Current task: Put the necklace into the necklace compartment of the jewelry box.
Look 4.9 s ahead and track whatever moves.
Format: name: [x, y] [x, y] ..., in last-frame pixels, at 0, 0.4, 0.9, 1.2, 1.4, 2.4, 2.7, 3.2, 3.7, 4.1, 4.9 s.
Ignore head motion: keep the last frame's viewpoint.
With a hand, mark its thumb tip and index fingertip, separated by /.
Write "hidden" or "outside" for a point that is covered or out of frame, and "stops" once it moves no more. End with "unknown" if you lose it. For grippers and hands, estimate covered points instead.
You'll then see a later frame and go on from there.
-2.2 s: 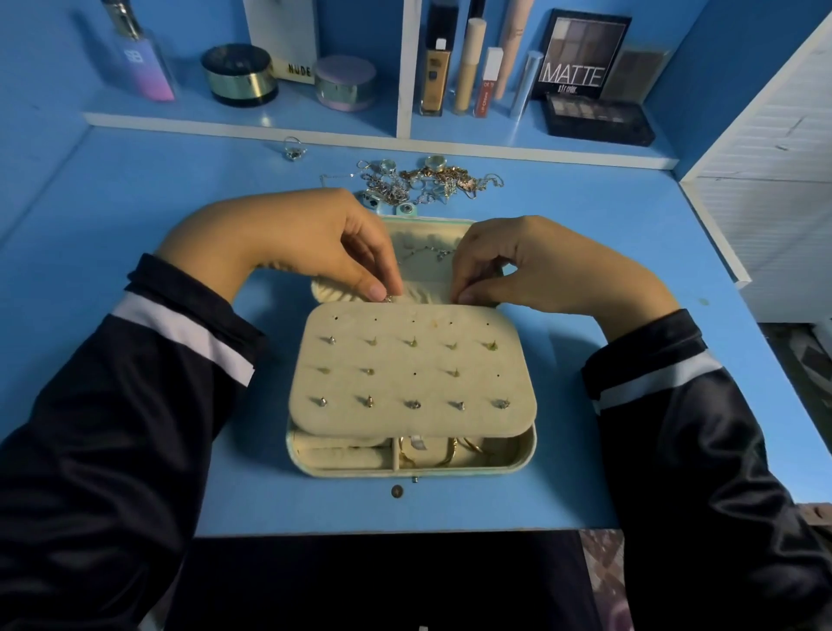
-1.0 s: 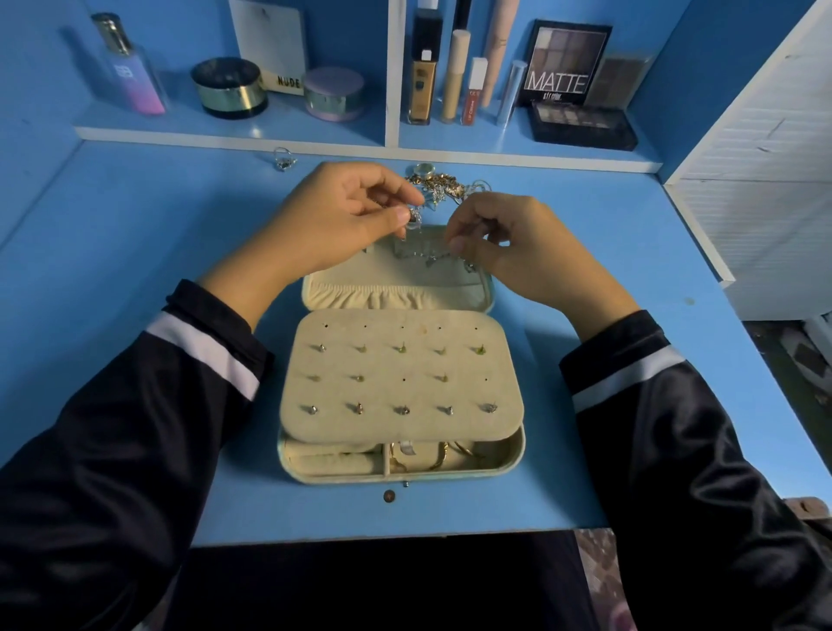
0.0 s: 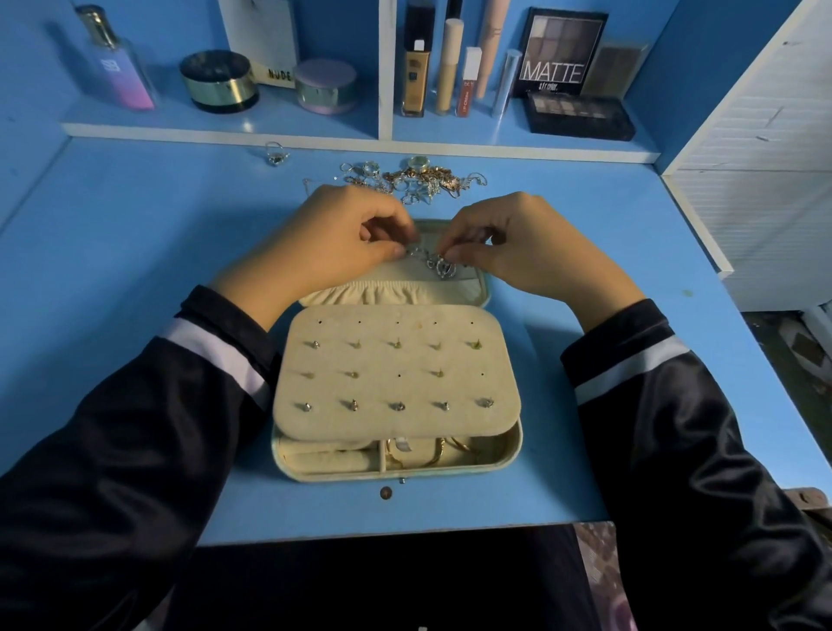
left hand: [403, 255]/[420, 238] [416, 263]/[430, 250] [431, 273]/[444, 260] [431, 276]/[443, 266] [432, 277]/[442, 269] [432, 279]/[436, 277] [430, 278]/[434, 274] [430, 281]/[432, 278] [427, 278]/[431, 278] [429, 283]/[435, 280] [417, 195]/[429, 189]
right hand: [450, 256]/[443, 254] [464, 246]/[458, 240] [469, 270]/[448, 270] [467, 274]/[449, 274] [462, 272]/[445, 269] [484, 258]/[460, 270] [480, 262]/[453, 272] [480, 253]/[449, 258] [474, 272]/[447, 276] [466, 276]/[453, 281] [474, 204]/[463, 197]

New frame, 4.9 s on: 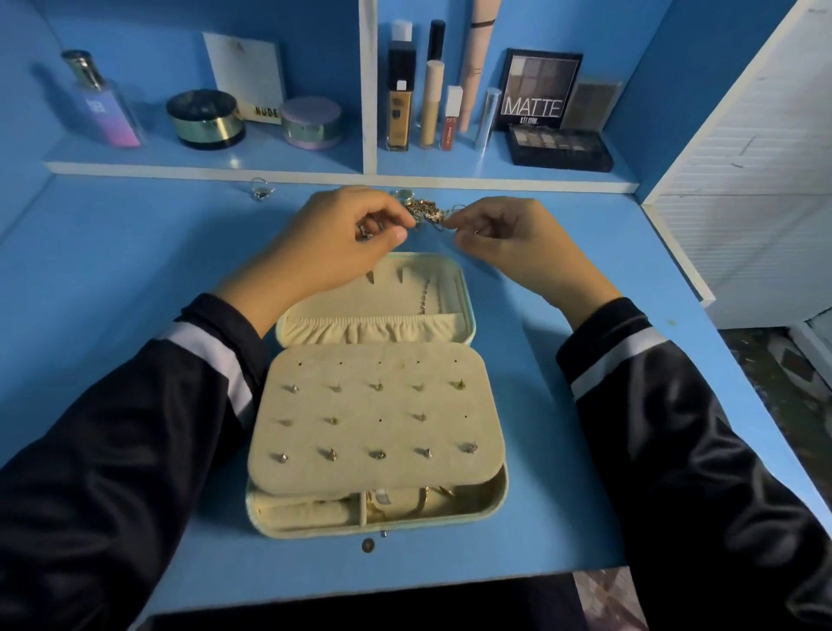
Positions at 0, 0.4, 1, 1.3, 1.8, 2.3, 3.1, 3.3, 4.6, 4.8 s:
gold beaded necklace: [424, 211] [424, 211] [424, 211] [420, 206] [431, 195] [425, 158] [401, 117] [389, 129] [388, 150] [399, 161]
left hand: [401, 229]/[413, 223] [397, 208]/[406, 199] [388, 203]/[397, 195] [390, 204]/[403, 192] [396, 198]/[401, 191] [422, 180]/[421, 176] [377, 104]/[383, 104] [357, 111]/[364, 106] [372, 218]/[379, 207] [376, 203]/[384, 192]
right hand: [458, 237]/[447, 230] [450, 204]/[444, 202] [446, 192]/[449, 199] [433, 198]/[433, 201] [441, 175]/[439, 179] [431, 146]/[429, 144] [429, 159]/[429, 148] [429, 177]/[429, 171] [418, 67]/[415, 77] [405, 68]/[400, 80]

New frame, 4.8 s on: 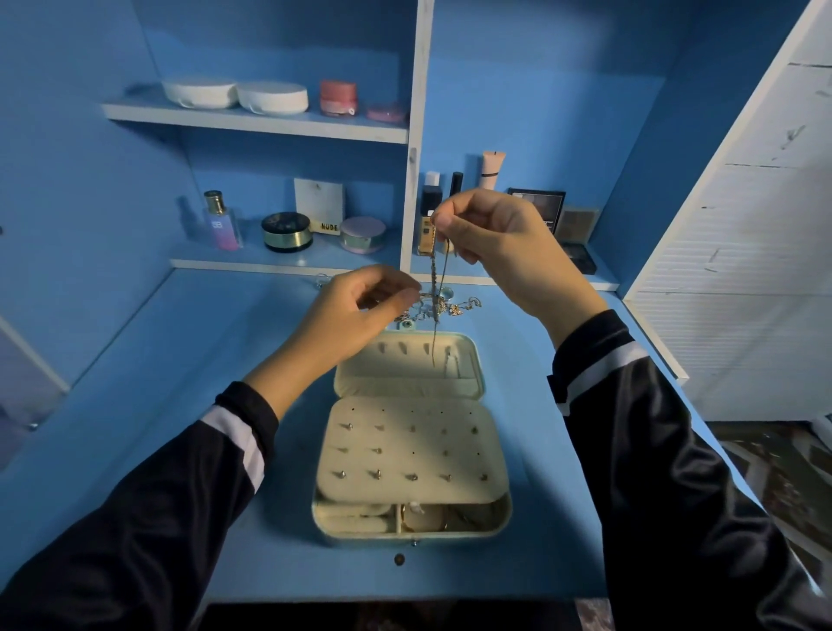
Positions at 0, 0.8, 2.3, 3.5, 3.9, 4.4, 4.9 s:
gold beaded necklace: [435, 273] [421, 310] [430, 340] [424, 357] [409, 364] stops
left hand: [414, 295]/[420, 289] [399, 321]/[404, 310] [417, 337]/[423, 333] [418, 358]/[421, 349] [391, 374]/[406, 360] [393, 384]/[402, 376] [395, 372]/[400, 367]
right hand: [439, 220]/[436, 225] [444, 334]/[442, 325] [460, 337]/[450, 338] [445, 359]/[434, 358] [433, 364]/[425, 361] [419, 390]/[409, 381] [426, 376]/[422, 376]

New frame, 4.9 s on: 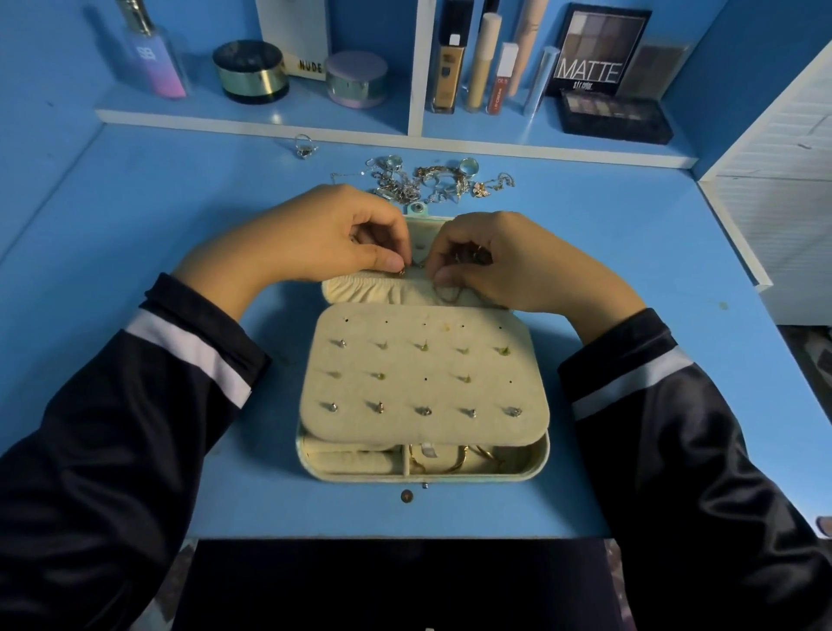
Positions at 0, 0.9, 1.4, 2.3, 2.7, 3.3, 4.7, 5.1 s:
gold beaded necklace: [419, 267] [437, 266] [444, 268] [436, 271] [440, 267] [444, 265] stops
left hand: [402, 271]/[410, 265] [410, 255]/[419, 241] [430, 268]/[438, 265] [423, 283]/[430, 273] [429, 289]/[430, 280] [431, 287]/[436, 268] [435, 202]/[444, 197] [457, 181]/[465, 167]
right hand: [443, 276]/[437, 276] [466, 248]/[462, 246] [475, 255]/[453, 255] [462, 269]/[446, 270] [461, 273]/[446, 278] [460, 254]/[451, 269] [482, 217]/[473, 210] [492, 179]/[486, 175]

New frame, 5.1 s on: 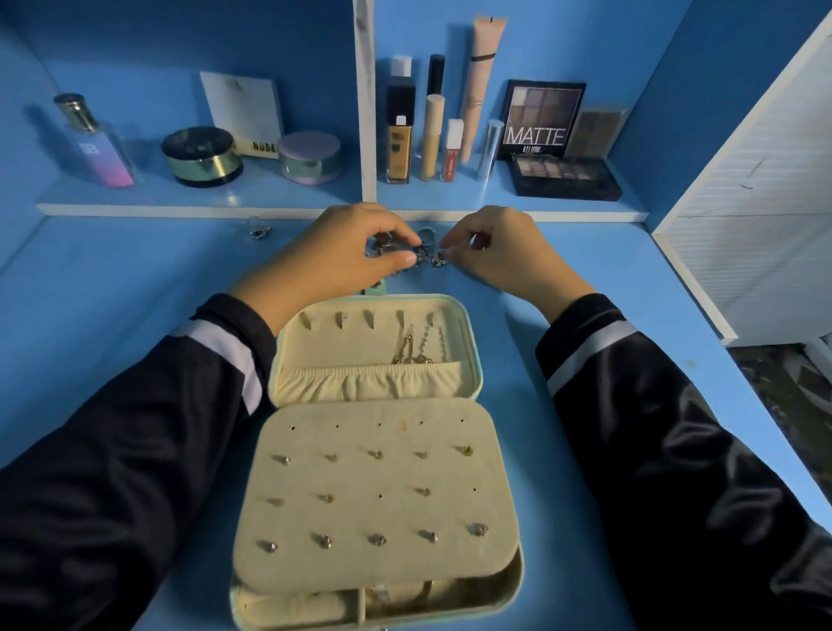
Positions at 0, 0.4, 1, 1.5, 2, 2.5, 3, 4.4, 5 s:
butterfly pendant necklace: [439, 260] [441, 259] [437, 201] [445, 158] [496, 130] [501, 118] [470, 155] [372, 355] [366, 353]
left hand: [413, 255]/[419, 239] [409, 254]/[413, 251] [429, 231]/[425, 215] [411, 212]/[413, 206] [362, 206]/[368, 195] [338, 186]/[344, 181] [331, 158]/[335, 148] [332, 254]/[336, 248] [341, 245]/[342, 235]
right hand: [448, 248]/[443, 244] [445, 259]/[449, 253] [445, 198]/[448, 197] [457, 151]/[460, 152] [505, 126]/[512, 125] [513, 113]/[523, 113] [475, 151]/[481, 153] [378, 335]/[369, 337] [370, 265]/[362, 259]

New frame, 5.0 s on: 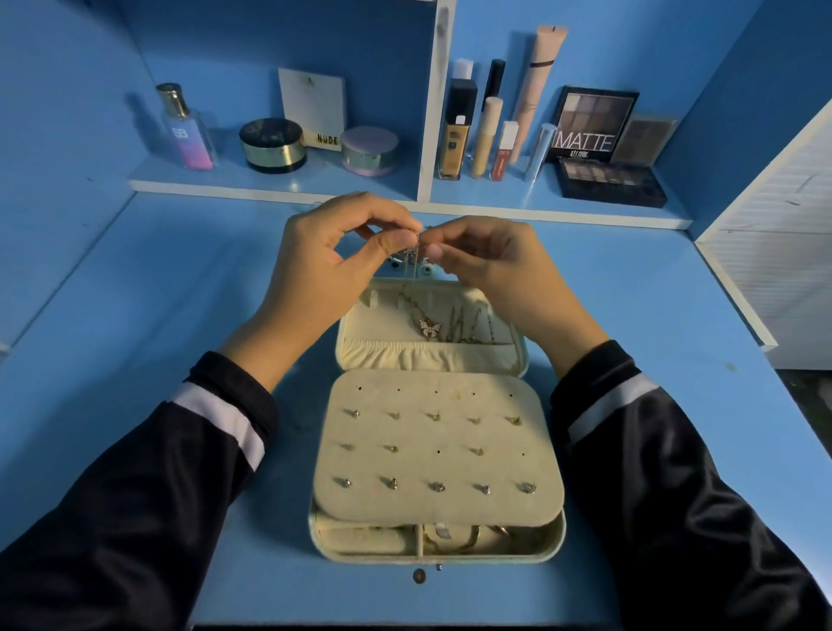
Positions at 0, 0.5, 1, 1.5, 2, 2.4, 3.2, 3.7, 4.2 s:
left hand: [413, 228]/[415, 220] [410, 230]/[411, 218] [404, 266]/[415, 259] [417, 283]/[422, 275] [414, 290]/[419, 282] [419, 293]/[421, 284] [417, 291]/[422, 281] [409, 293]/[410, 291] [400, 314]/[407, 306]
right hand: [431, 250]/[424, 245] [413, 270]/[411, 260] [453, 259]/[451, 246] [452, 293]/[443, 292] [458, 292]/[445, 290] [459, 291]/[445, 292] [452, 293]/[440, 293] [446, 297]/[435, 298] [455, 307]/[449, 304]

